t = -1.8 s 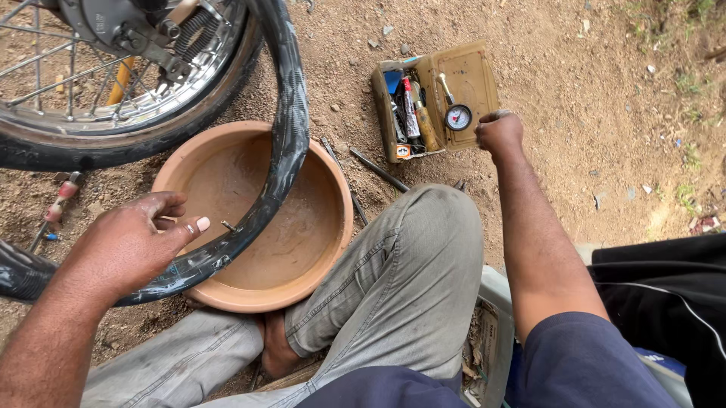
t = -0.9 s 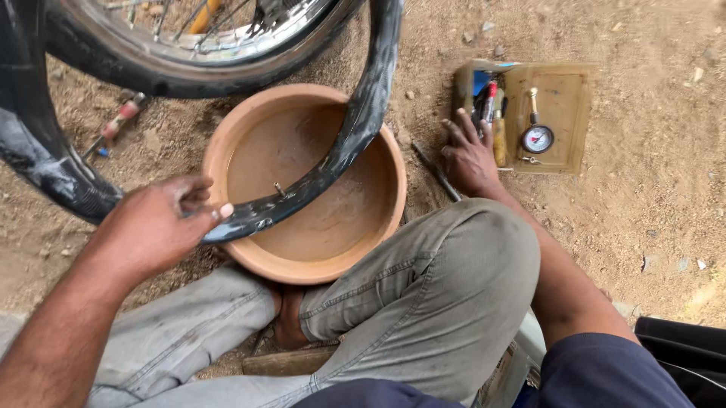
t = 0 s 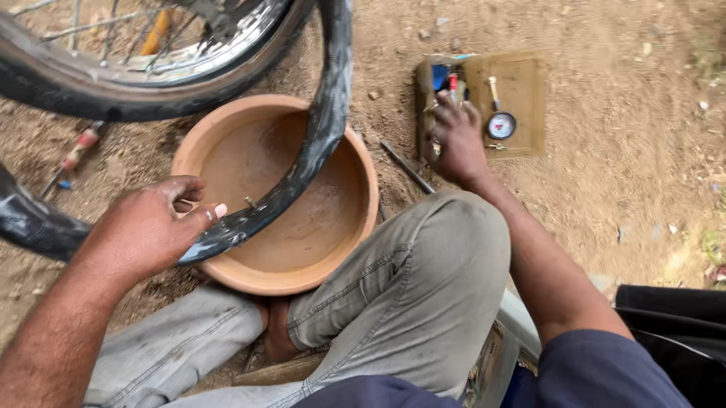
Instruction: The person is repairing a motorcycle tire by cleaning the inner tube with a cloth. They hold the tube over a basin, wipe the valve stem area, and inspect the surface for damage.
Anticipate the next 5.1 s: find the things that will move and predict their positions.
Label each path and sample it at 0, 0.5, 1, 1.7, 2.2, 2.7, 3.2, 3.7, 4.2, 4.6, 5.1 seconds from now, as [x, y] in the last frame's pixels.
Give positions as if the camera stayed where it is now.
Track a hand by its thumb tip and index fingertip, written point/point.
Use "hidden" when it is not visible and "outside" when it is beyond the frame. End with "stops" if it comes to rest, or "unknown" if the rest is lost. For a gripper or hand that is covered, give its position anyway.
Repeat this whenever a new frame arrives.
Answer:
black rubber inner tube: [261, 214] [282, 205] [261, 220] [274, 230] [279, 208] [283, 182] [195, 174] [133, 121] [211, 174] [189, 227] [242, 164]
left hand: [220, 211]/[195, 185] [264, 189]/[234, 157] [263, 156]/[230, 131] [252, 216]/[212, 208] [248, 206]/[288, 237] [219, 192]/[248, 188] [48, 130]/[72, 115] outside outside [54, 18]/[79, 29] [263, 150]/[322, 167]
right hand: [436, 143]/[436, 138] [527, 148]/[531, 144] [574, 120]/[609, 100] [304, 170]/[331, 189] [315, 153]/[314, 173] [353, 135]/[341, 139] [387, 188]/[365, 185] [309, 177]/[283, 84] [360, 221]/[367, 217] [341, 317]/[319, 287] [333, 233]/[326, 210]

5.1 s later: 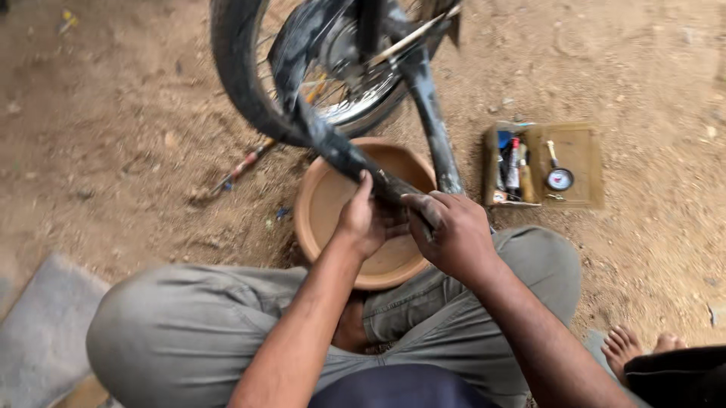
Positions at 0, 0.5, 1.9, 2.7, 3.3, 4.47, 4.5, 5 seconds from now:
black rubber inner tube: [357, 168] [364, 168] [356, 165] [367, 173] [369, 183] [378, 170] stops
left hand: [363, 174]/[402, 192] [348, 124]/[364, 144] [377, 205]/[386, 176] [401, 216]/[403, 192] [401, 242]/[410, 219] [385, 214]/[400, 204] stops
right hand: [411, 221]/[408, 201] [375, 260]/[365, 215] [400, 158]/[391, 166] [415, 171]/[411, 181] [433, 177]/[421, 182] [422, 162]/[411, 171] [422, 162]/[411, 171] [421, 165]/[413, 178]

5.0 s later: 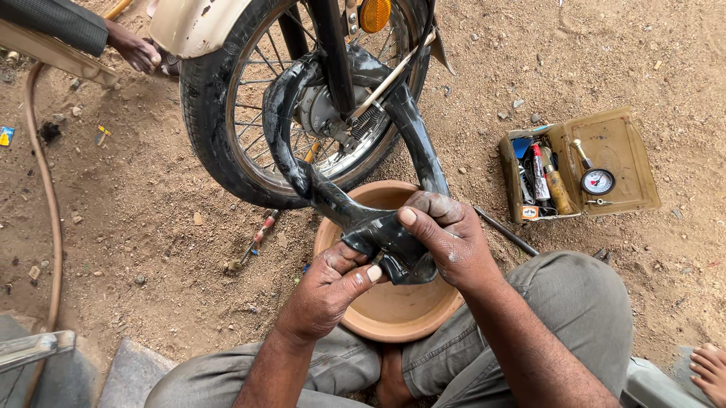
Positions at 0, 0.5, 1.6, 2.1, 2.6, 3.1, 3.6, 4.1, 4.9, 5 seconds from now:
black rubber inner tube: [369, 224] [369, 225] [369, 228] [369, 227] [369, 228] [371, 227] [367, 238] [352, 257] [366, 274] [363, 266]
left hand: [377, 272]/[394, 253] [378, 271]/[392, 246] [378, 271]/[392, 248] [377, 274]/[387, 249] [377, 274]/[389, 251] [381, 275]/[390, 249] [381, 311]/[392, 289] [394, 393]/[403, 373] [400, 380]/[421, 345] [398, 381]/[420, 349]
right hand: [406, 215]/[403, 228] [404, 212]/[402, 226] [406, 210]/[399, 221] [405, 213]/[400, 223] [408, 213]/[402, 224] [407, 212]/[401, 222] [425, 257]/[429, 253] [529, 330]/[497, 327] [462, 317]/[459, 308] [459, 311]/[454, 304]

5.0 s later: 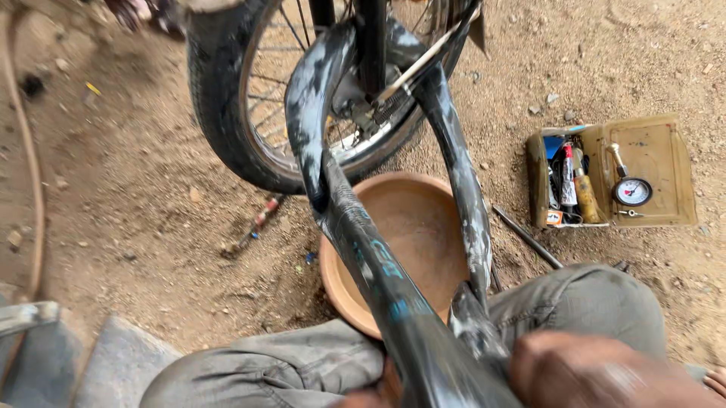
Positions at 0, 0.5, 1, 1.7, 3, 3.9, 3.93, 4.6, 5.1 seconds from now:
black rubber inner tube: [380, 266] [357, 255] [365, 226] [369, 218] [372, 234] [371, 217] [371, 217] [366, 212] [369, 221]
left hand: [411, 395]/[435, 360] [383, 374]/[408, 341] [374, 276]/[387, 247] [372, 272]/[388, 235] [387, 287]/[396, 268] [373, 261]/[386, 230] [372, 260]/[386, 230] [362, 239]/[378, 228] [365, 260]/[391, 235]
right hand: [491, 331]/[483, 320] [454, 289]/[446, 286] [410, 211]/[402, 209] [412, 214]/[402, 209] [421, 213]/[411, 207] [415, 214]/[403, 216] [414, 215]/[403, 219] [400, 240]/[401, 243] [419, 218]/[407, 213]

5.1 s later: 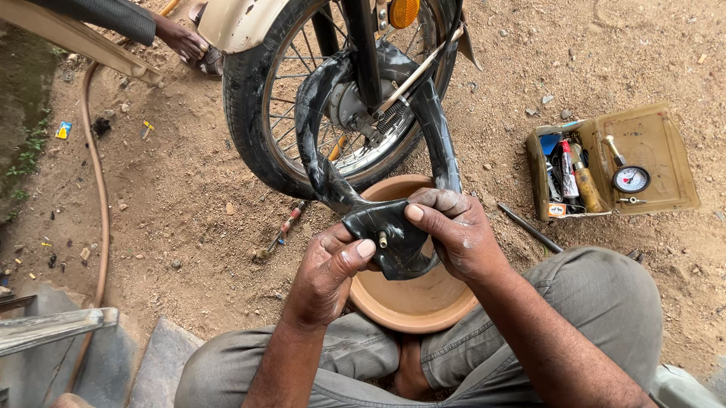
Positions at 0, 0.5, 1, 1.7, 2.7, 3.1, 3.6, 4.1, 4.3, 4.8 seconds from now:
black rubber inner tube: [369, 215] [368, 218] [369, 219] [372, 217] [376, 218] [377, 216] [364, 204] [315, 171] [284, 173] [284, 168]
round terracotta-colored basin: [414, 255] [414, 255] [414, 255] [414, 255] [414, 255] [414, 255] [414, 255] [414, 255] [404, 243] [412, 237]
left hand: [363, 246]/[389, 226] [386, 255]/[391, 234] [382, 263]/[392, 237] [381, 262]/[394, 231] [382, 263]/[395, 232] [388, 260]/[399, 229] [356, 230]/[369, 214] [271, 209]/[279, 215] [216, 156]/[231, 153] [272, 178]/[285, 171]
right hand: [416, 211]/[405, 208] [416, 209]/[406, 207] [417, 205]/[409, 203] [421, 210]/[412, 204] [419, 219]/[414, 221] [425, 204]/[415, 201] [428, 202]/[431, 191] [498, 135]/[506, 110] [474, 212]/[496, 209] [482, 238]/[480, 236]

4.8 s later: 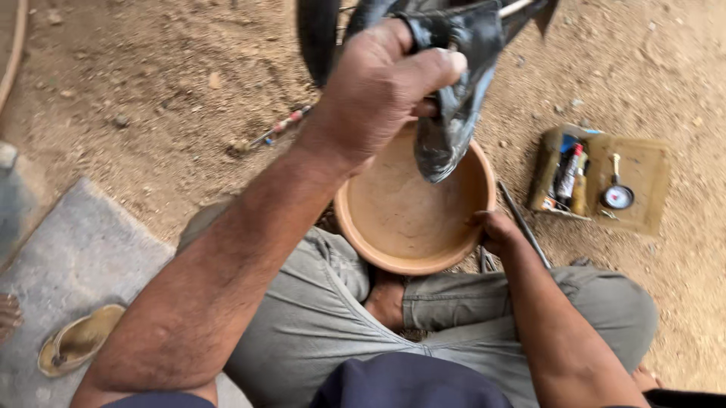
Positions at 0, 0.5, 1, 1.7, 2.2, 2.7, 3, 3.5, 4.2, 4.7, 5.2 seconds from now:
black rubber inner tube: [467, 57] [424, 65] [437, 86] [456, 107] [436, 91] [485, 52] [498, 77] [501, 149] [522, 153] [480, 195] [511, 154]
round terracotta-colored basin: [415, 196] [398, 203] [380, 203] [279, 208] [227, 221] [236, 227] stops
left hand: [452, 61]/[456, 62] [425, 95]/[423, 90] [447, 111]/[450, 111] [467, 126]/[462, 124] [515, 118]/[489, 143] [514, 92]/[503, 105] [482, 101]/[487, 103] [506, 195]/[519, 172] [533, 246]/[550, 212] [485, 296]/[499, 271] [520, 247]/[534, 219]
right hand: [470, 219]/[465, 217] [454, 231]/[459, 227] [428, 243]/[430, 237] [348, 219]/[348, 216] [300, 224]/[301, 222] [361, 222]/[351, 209] [489, 235]/[473, 206] [583, 136]/[553, 132] [584, 153]/[566, 142] [626, 155]/[612, 143] [617, 152]/[606, 139]

